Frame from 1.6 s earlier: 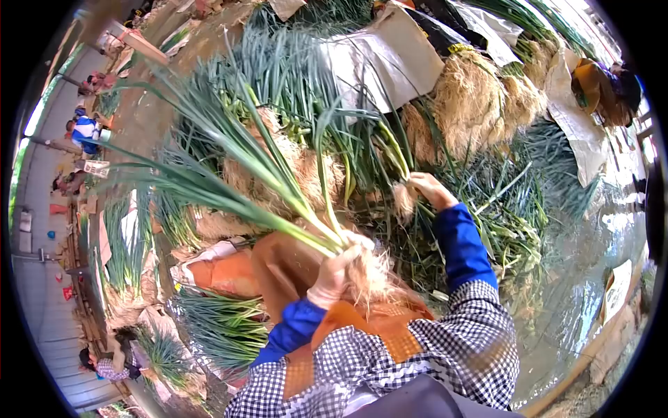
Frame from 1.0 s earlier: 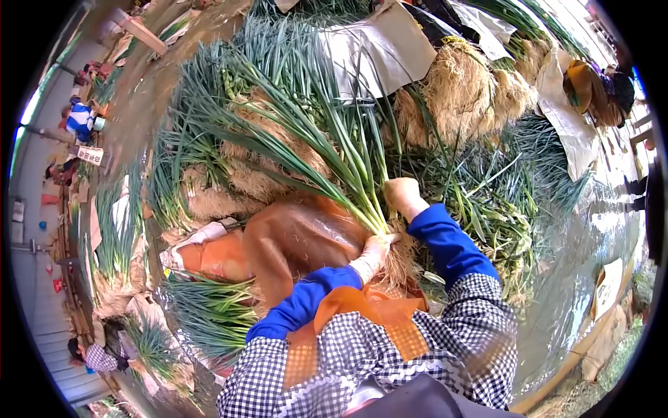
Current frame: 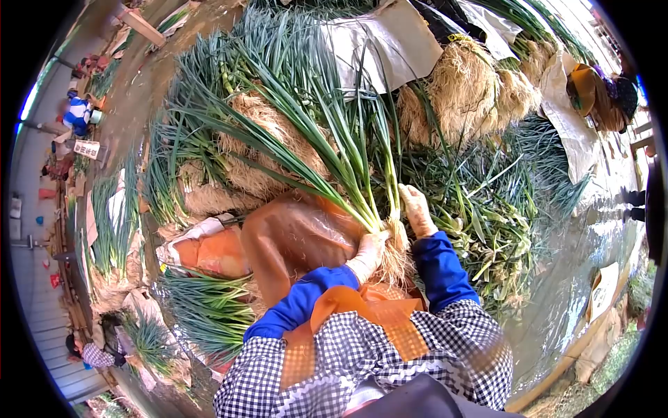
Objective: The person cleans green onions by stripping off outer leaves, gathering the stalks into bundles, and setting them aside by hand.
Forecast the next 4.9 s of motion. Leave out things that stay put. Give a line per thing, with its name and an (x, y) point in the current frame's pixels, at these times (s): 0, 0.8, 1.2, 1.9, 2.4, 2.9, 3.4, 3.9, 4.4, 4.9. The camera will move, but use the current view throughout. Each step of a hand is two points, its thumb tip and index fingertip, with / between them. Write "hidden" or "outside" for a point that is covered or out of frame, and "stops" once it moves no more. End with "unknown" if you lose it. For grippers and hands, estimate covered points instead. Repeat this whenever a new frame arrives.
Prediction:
right hand: (400, 185)/(395, 193) (421, 235)/(419, 238) (385, 181)/(391, 190) (399, 165)/(393, 174) (448, 218)/(443, 230) (394, 173)/(391, 181) (396, 194)/(397, 207) (390, 207)/(391, 196) (406, 210)/(410, 213) (405, 210)/(407, 215)

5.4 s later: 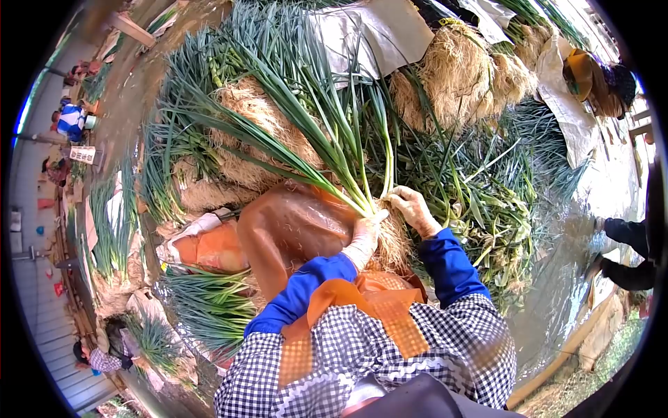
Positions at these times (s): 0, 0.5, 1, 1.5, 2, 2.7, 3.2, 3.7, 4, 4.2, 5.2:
bunch of green onions: (334, 167) (333, 163) (335, 161) (331, 165) hidden (304, 156) stops
left hand: (386, 212)/(383, 209) (385, 211)/(384, 203) (386, 204)/(391, 193) (378, 220)/(389, 203) (66, 270)/(59, 170) (381, 205)/(382, 198) (373, 200)/(372, 196) stops
right hand: (390, 203)/(388, 200) (391, 191)/(395, 193) (403, 190)/(399, 196) (409, 164)/(402, 169) (366, 131)/(365, 138) (380, 161)/(375, 167) (393, 202)/(390, 207) (385, 138)/(370, 146) (379, 160)/(376, 163) (372, 186)/(364, 187) (378, 142)/(362, 151)

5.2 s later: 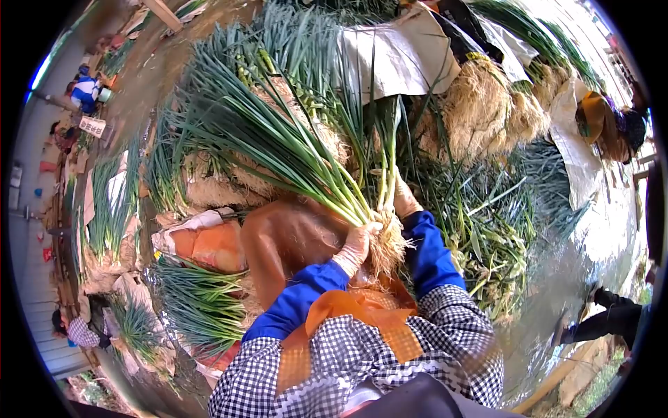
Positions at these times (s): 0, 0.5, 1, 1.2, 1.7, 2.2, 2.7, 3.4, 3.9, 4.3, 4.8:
left hand: (379, 226)/(378, 219) (380, 222)/(380, 215) (383, 216)/(376, 206) (380, 219)/(377, 212) (377, 218)/(372, 210) (380, 223)/(381, 216) (373, 219)/(374, 215) (367, 217)/(372, 212) (373, 215)/(375, 217) stops
right hand: (393, 167)/(377, 174) (420, 223)/(423, 217) (368, 188)/(363, 191) (451, 223)/(449, 228) (370, 212)/(377, 211) (390, 196)/(383, 181) (422, 222)/(418, 216) (408, 231)/(411, 238) (407, 223)/(414, 230) (395, 186)/(384, 192) (403, 213)/(401, 209)

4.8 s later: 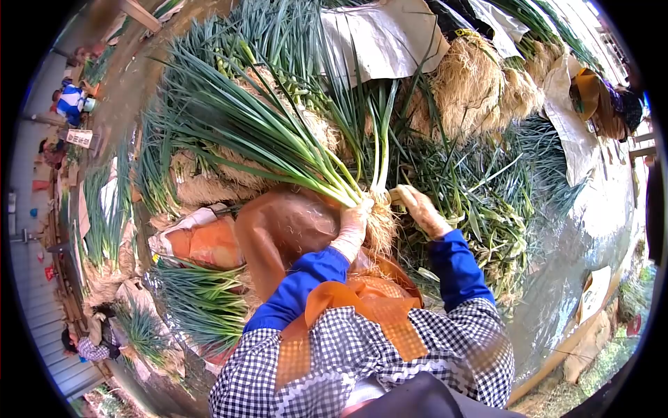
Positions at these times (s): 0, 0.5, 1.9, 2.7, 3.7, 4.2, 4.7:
bunch of green onions: (313, 163) (312, 162) (321, 170) (319, 170) (174, 199) (99, 312) (109, 352)
left hand: (371, 200)/(368, 197) (372, 201)/(369, 190) (380, 221)/(387, 205) (381, 224)/(384, 212) (212, 254)/(228, 204) (146, 353)/(133, 320) (134, 364)/(124, 341)
right hand: (399, 196)/(396, 192) (411, 195)/(414, 192) (397, 190)/(407, 176) (383, 199)/(382, 194) (433, 213)/(426, 236) (129, 264)/(128, 235) (448, 149)/(441, 142)

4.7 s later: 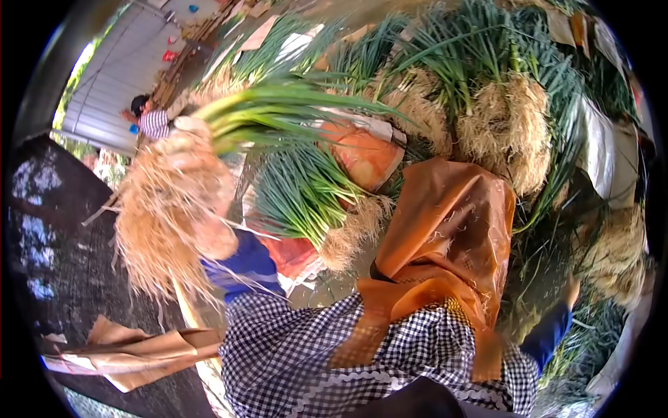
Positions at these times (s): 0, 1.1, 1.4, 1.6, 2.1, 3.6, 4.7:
bunch of green onions: (214, 127) (324, 184) stops
small bunch of green onions: (548, 188) (548, 188) (548, 188) (557, 195) (558, 225) (557, 224) (568, 234)
left hand: (226, 164)/(239, 137) (321, 224)/(316, 220) (397, 166)/(402, 159) (508, 204)/(514, 194) (524, 268)/(522, 270) (511, 266)/(521, 250) (529, 251)/(527, 267)
right hand: (574, 273)/(574, 264) (565, 263)/(566, 263) (520, 226)/(524, 237) (537, 213)/(534, 217) (546, 239)/(546, 247) (539, 246)/(538, 252) (561, 250)/(548, 238)

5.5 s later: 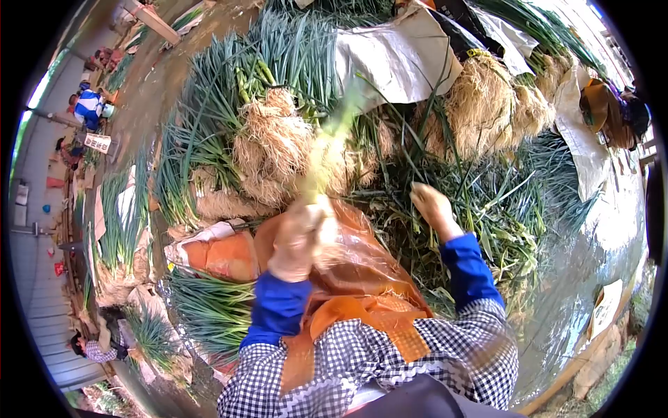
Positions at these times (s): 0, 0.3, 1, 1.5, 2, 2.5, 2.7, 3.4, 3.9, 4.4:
small bunch of green onions: (329, 146) (178, 116) (220, 165) (206, 169) (240, 99) (234, 124) (223, 169) (285, 174) (290, 176) (278, 190)
large bundle of untrimmed green onions: (273, 99) (273, 99) (273, 99) (273, 99) (300, 79) (344, 96) stops
clump of untrimmed green onions: hidden (384, 131) (318, 100) (361, 73) (361, 73) hidden hidden hidden hidden hidden
left hand: (312, 212)/(326, 214) (211, 191)/(222, 179) (252, 190)/(258, 188) (234, 185)/(239, 179) (283, 113)/(282, 107) (264, 153)/(275, 146) (254, 181)/(262, 179) (349, 213)/(346, 200) (331, 214)/(330, 205) (318, 236)/(321, 226)
right hand: (414, 198)/(417, 188) (371, 130)/(390, 116) (344, 86)/(331, 86) (325, 106)/(332, 72) (299, 109)/(305, 81) (422, 118)/(426, 112) (359, 114)/(367, 111) (332, 184)/(329, 179) (424, 218)/(431, 223) (304, 198)/(310, 201)

